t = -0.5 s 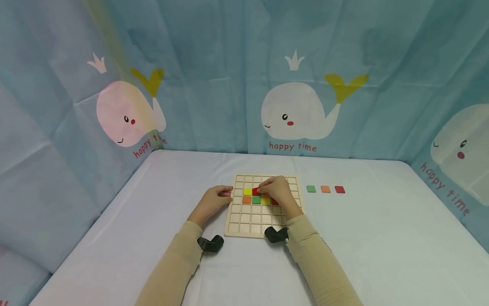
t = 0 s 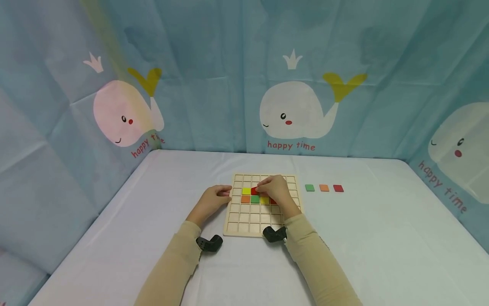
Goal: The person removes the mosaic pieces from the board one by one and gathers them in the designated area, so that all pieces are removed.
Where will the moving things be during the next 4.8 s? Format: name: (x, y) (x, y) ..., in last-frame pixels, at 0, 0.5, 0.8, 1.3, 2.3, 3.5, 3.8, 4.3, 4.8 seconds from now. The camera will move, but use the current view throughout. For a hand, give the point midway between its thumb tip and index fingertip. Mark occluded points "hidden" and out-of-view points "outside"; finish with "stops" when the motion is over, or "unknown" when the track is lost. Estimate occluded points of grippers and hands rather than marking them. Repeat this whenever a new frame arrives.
red square mosaic tile: (255, 191) (255, 190) (256, 190) (260, 185) (288, 186) (320, 187) (325, 187) (335, 185) (342, 185)
right hand: (252, 189) (253, 188) (253, 187) (258, 183) (286, 184) (319, 184) (324, 184) (334, 181) (344, 180)

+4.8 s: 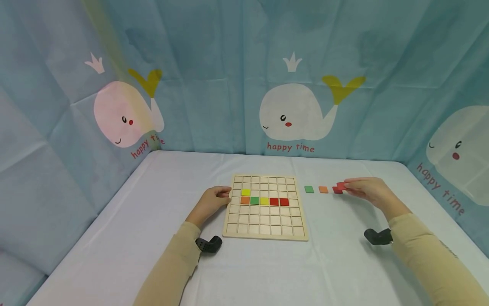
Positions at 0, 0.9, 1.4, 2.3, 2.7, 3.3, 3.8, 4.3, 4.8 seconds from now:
red square mosaic tile: (342, 186) (353, 189) stops
right hand: (343, 182) (356, 185) (355, 185) (355, 186) (351, 183) (322, 182) (297, 183) (278, 185) (267, 185)

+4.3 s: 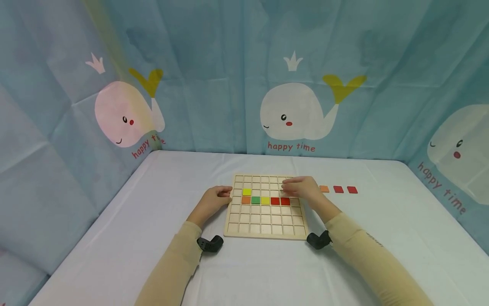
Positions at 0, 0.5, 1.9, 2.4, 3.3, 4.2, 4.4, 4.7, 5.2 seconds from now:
yellow square mosaic tile: (247, 192) (247, 192) (247, 192) (247, 192) (246, 191) (250, 191) (256, 190) (264, 186) (277, 182)
right hand: (279, 184) (268, 185) (247, 189) (245, 191) (243, 190) (248, 189) (253, 189) (262, 185) (275, 180)

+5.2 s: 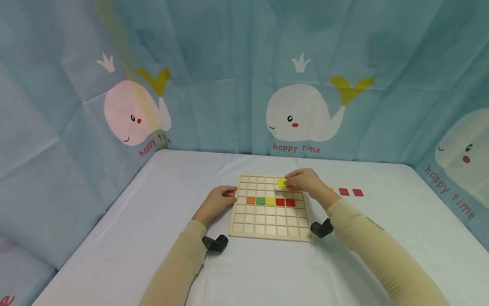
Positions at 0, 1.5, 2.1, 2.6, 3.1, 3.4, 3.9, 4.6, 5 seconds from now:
yellow square mosaic tile: (282, 183) (297, 181) (307, 182) (318, 184) (327, 184) (331, 185) (341, 185) (365, 187) (370, 191)
right hand: (280, 181) (297, 179) (306, 180) (317, 182) (326, 181) (331, 183) (343, 182) (368, 184) (375, 189)

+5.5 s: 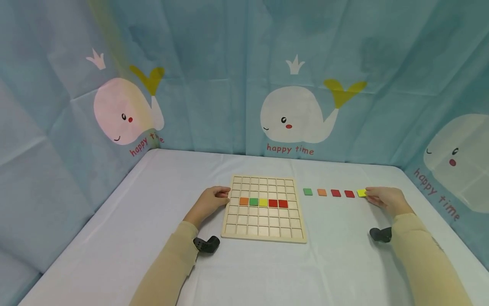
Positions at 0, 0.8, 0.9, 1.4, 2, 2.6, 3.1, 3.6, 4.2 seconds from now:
right hand: (368, 191) (361, 186) (358, 186) (329, 187) (303, 188) (292, 190) (287, 196) (283, 201) (283, 203)

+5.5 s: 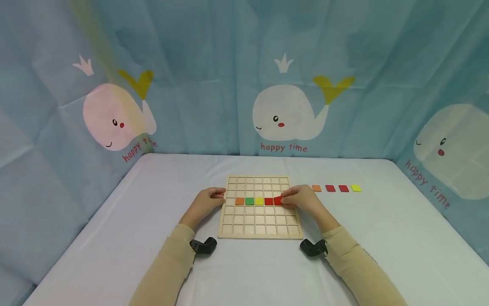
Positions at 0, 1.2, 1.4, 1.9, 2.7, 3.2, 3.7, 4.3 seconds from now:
red square mosaic tile: (278, 201) (298, 191) (304, 192) (307, 197) stops
right hand: (277, 198) (297, 189) (302, 191) (306, 196) stops

